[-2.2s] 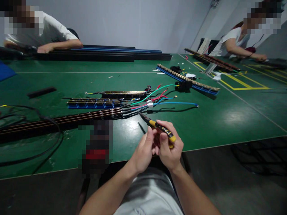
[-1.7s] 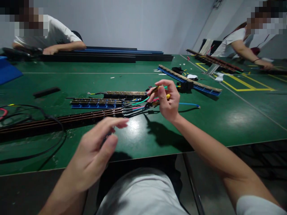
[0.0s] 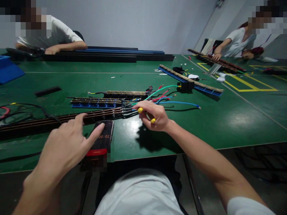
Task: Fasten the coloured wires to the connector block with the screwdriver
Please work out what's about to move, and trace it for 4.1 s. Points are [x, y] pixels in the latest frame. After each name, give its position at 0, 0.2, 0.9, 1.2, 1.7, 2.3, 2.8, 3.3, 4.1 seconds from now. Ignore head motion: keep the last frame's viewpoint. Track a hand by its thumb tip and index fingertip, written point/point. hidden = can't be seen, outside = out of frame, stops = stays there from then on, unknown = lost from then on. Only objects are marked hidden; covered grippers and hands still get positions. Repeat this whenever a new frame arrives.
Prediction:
yellow and black pliers: [146, 115] [138, 125] [161, 106] [160, 103] [157, 100] [138, 116] [149, 101] [167, 84] [143, 98]
left hand: [101, 123]/[85, 114] [108, 133]/[89, 120] [106, 142]/[105, 116] [101, 143]/[105, 118] [97, 152]/[114, 124] [127, 87]/[122, 86] [128, 92]/[122, 93] [127, 92]/[119, 92] [127, 92]/[120, 93]
right hand: [142, 115]/[133, 110] [137, 123]/[125, 123] [153, 111]/[158, 95] [153, 108]/[161, 90] [154, 102]/[157, 87] [140, 118]/[127, 114] [145, 105]/[144, 91] [165, 84]/[170, 69] [148, 101]/[136, 95]

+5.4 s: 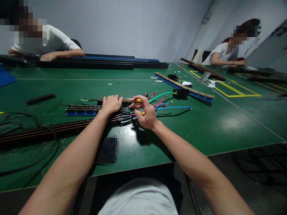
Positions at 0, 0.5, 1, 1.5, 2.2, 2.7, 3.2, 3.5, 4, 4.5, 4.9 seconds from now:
yellow and black pliers: [139, 107] [149, 98] [135, 110] [147, 103] [156, 97] [144, 110] [155, 104] [150, 103] [138, 117] [158, 97] [145, 103]
right hand: [136, 109]/[132, 99] [147, 98]/[152, 87] [135, 111]/[126, 104] [145, 106]/[144, 93] [153, 101]/[156, 89] [142, 114]/[136, 103] [150, 109]/[151, 93] [148, 108]/[147, 93] [137, 119]/[127, 109] [155, 97]/[157, 87] [149, 107]/[139, 100]

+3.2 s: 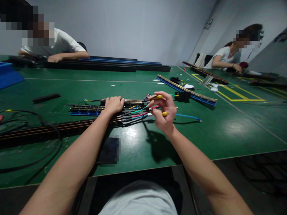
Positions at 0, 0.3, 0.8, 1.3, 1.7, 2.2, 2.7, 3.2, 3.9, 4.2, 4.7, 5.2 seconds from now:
yellow and black pliers: [158, 106] [153, 105] [140, 118] [161, 99] [147, 105] [161, 104] [146, 119] [148, 119] [158, 101] [159, 100] [138, 126] [157, 105]
bundle of coloured wires with white label: [150, 114] [150, 114] [151, 113] [150, 113] [151, 113] [151, 113] [151, 114] [150, 113] [150, 114] [151, 114] [149, 108] [150, 114]
right hand: [153, 110]/[155, 95] [151, 109]/[150, 95] [140, 120]/[130, 110] [157, 98]/[160, 88] [151, 109]/[142, 102] [157, 108]/[161, 93] [145, 122]/[136, 113] [144, 123]/[140, 110] [156, 102]/[157, 92] [157, 103]/[159, 92] [137, 128]/[126, 123] [155, 108]/[156, 94]

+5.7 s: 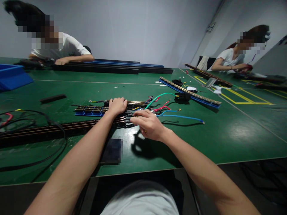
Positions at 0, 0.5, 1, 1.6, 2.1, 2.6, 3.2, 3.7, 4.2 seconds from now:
yellow and black pliers: [140, 124] [152, 116] [143, 120] [151, 109] [142, 120] [162, 104] [157, 104] [158, 104] [161, 105]
right hand: [142, 124]/[130, 122] [149, 118]/[151, 104] [141, 119]/[133, 115] [148, 109]/[150, 99] [141, 119]/[131, 116] [159, 103]/[164, 93] [156, 107]/[153, 96] [155, 105]/[155, 94] [159, 103]/[160, 93]

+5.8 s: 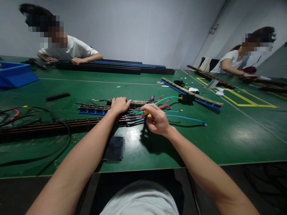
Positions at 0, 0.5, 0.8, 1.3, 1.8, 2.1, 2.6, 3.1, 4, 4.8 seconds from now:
yellow and black pliers: [150, 117] [162, 111] [158, 111] [142, 130] [167, 102] [157, 105] [162, 104] [147, 113] [150, 109] [146, 115]
right hand: [149, 120]/[140, 111] [159, 114]/[162, 97] [155, 113]/[155, 100] [139, 135]/[128, 130] [162, 104]/[168, 90] [158, 109]/[152, 99] [157, 106]/[162, 92] [143, 114]/[145, 103] [148, 110]/[150, 99] [145, 116]/[136, 112]

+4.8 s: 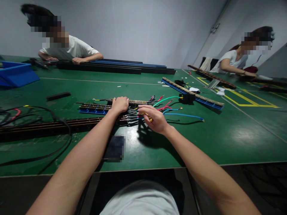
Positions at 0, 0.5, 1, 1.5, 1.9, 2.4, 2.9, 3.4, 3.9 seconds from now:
yellow and black pliers: [147, 115] [152, 111] [158, 111] [148, 124] [151, 115] [163, 103] [163, 103] [144, 124] [158, 111]
left hand: [128, 99]/[127, 102] [129, 99]/[128, 100] [134, 98]/[133, 100] [135, 101]/[133, 101] stops
right hand: [145, 116]/[137, 112] [149, 111]/[150, 100] [156, 111]/[158, 100] [144, 123]/[136, 119] [149, 117]/[145, 104] [163, 101]/[164, 93] [162, 99]/[167, 94] [142, 128]/[134, 126] [152, 113]/[157, 99]

